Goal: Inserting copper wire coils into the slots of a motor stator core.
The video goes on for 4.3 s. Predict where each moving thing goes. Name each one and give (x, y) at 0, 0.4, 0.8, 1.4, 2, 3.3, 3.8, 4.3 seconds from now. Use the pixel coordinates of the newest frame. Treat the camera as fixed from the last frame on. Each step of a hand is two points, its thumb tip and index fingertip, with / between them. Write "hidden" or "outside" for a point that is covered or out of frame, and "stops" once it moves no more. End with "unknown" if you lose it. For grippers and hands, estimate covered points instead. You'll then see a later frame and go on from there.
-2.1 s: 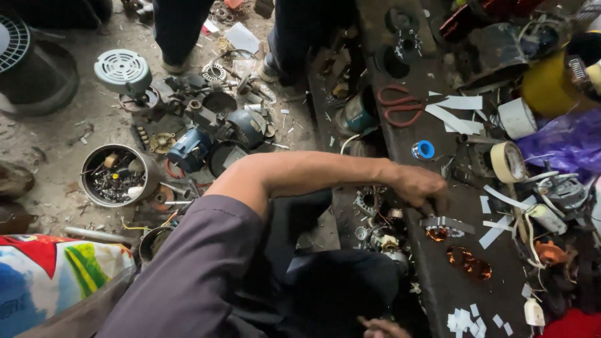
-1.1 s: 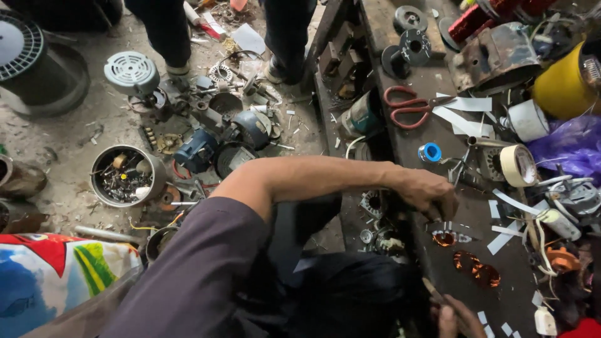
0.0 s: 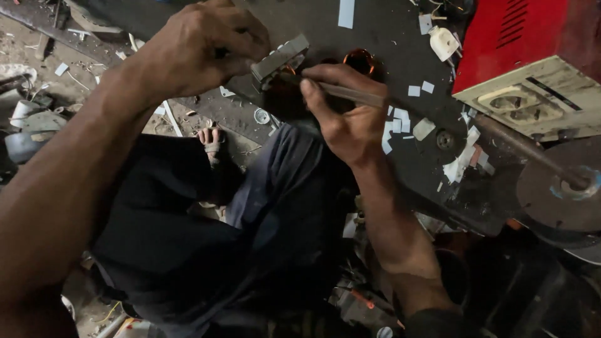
flat pointed wooden stick: (338, 91) (337, 96) (334, 91) (341, 89) (335, 91) (279, 113) (280, 107) (276, 117)
left hand: (255, 67)/(262, 61) (254, 67)/(260, 60) (249, 69)/(261, 59) (251, 65)/(261, 58) (251, 67)/(259, 62) (259, 100)/(259, 77) (259, 103)/(264, 72) (259, 102)/(262, 73)
right hand: (304, 84)/(303, 76) (305, 87)/(299, 85) (302, 84)/(296, 80) (309, 82)/(301, 80) (306, 85)/(304, 79) (280, 95)/(277, 95) (275, 90)/(278, 86) (279, 120)/(280, 90)

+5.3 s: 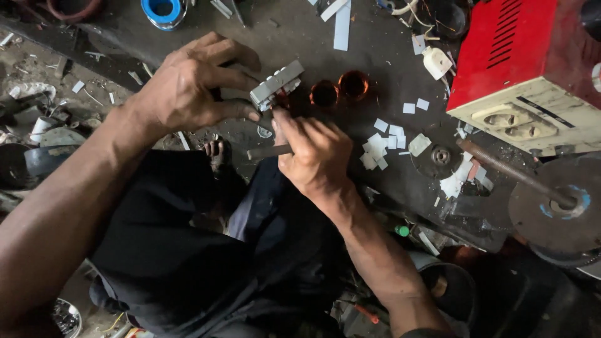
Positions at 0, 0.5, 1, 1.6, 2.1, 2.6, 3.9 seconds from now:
grey stator core with copper coil: (277, 83) (278, 83) (278, 82) (279, 81) (279, 82) (278, 82) (288, 75)
flat pointed wooden stick: (282, 149) (365, 136) (331, 118) (330, 117) (326, 132) (312, 147) hidden
left hand: (258, 122)/(253, 93) (259, 120)/(260, 96) (259, 121)/(260, 96) (261, 120)/(257, 95) (259, 119)/(262, 95) (259, 123)/(261, 97) (212, 111)/(211, 65)
right hand: (279, 121)/(276, 113) (356, 121)/(333, 122) (300, 116)/(302, 107) (297, 116)/(299, 106) (295, 124)/(297, 115) (314, 159)/(299, 145) (282, 127)/(287, 108)

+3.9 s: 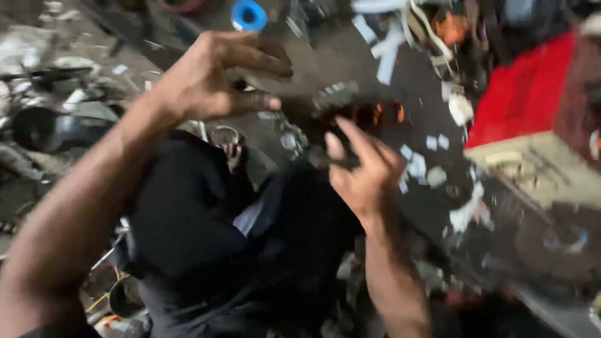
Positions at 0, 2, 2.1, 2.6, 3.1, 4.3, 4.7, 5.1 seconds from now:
left hand: (281, 110)/(289, 73) outside outside outside outside/(12, 126) (250, 153)/(276, 159) (331, 189)/(334, 194) (367, 192)/(371, 177)

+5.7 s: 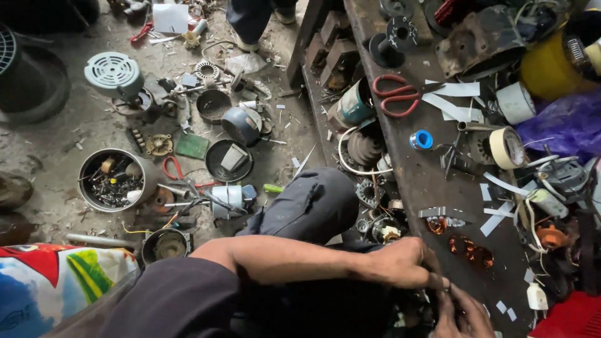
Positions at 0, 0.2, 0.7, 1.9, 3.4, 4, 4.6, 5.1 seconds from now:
small white insulation paper piece: (448, 284) (445, 282) (445, 270) (439, 278) (436, 222) stops
left hand: (445, 284)/(440, 288) (444, 281)/(437, 282) (448, 281)/(447, 271) (447, 287)/(452, 275) (446, 207)/(455, 213) stops
right hand: (443, 292)/(447, 285) (439, 284)/(446, 281) (445, 280)/(449, 278) (432, 277)/(439, 278) (435, 227)/(436, 230) (433, 230)/(434, 230) (435, 228)/(435, 228) (437, 226)/(437, 226)

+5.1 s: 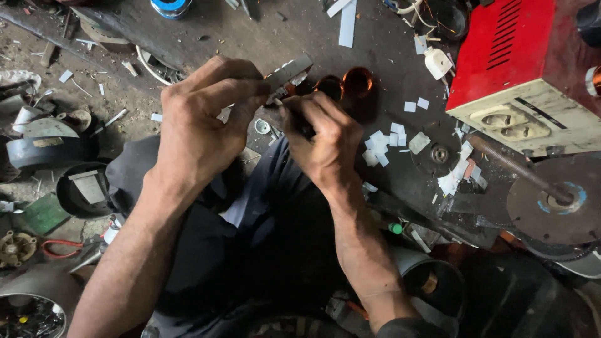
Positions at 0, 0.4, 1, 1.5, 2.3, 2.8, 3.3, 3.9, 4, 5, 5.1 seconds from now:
left hand: (260, 88)/(272, 90) (261, 87)/(272, 89) (268, 92)/(274, 95) (269, 92)/(276, 95) (240, 117)/(238, 104) (267, 216)/(263, 221) (269, 184)/(260, 163) (282, 72)/(280, 41) (279, 74)/(278, 40) (276, 78)/(288, 43) (276, 78)/(288, 42)
right hand: (283, 105)/(283, 105) (278, 109)/(282, 107) (283, 107)/(286, 105) (293, 110)/(281, 104) (297, 258)/(295, 251) (307, 276)/(312, 275) (332, 203)/(328, 199) (300, 140)/(308, 138) (294, 141)/(299, 139) (281, 140)/(292, 139) (281, 139)/(292, 139)

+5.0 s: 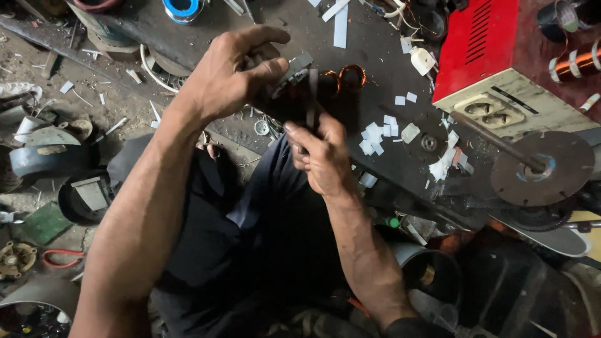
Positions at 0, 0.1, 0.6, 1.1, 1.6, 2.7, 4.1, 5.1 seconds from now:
flat pointed wooden stick: (313, 107) (312, 107) (310, 108) (308, 109) (308, 109) (313, 103) (328, 107) (363, 145)
left hand: (282, 67)/(289, 39) (282, 67)/(290, 38) (293, 65)/(287, 42) (291, 61)/(286, 55) (299, 63)/(295, 35) (306, 64)/(304, 45) (315, 57)/(312, 41) (223, 104)/(217, 87)
right hand: (286, 127)/(295, 126) (286, 126)/(295, 126) (288, 127)/(288, 121) (283, 128)/(282, 115) (285, 122)/(289, 107) (283, 117)/(290, 119) (296, 122)/(302, 118) (352, 136)/(328, 130)

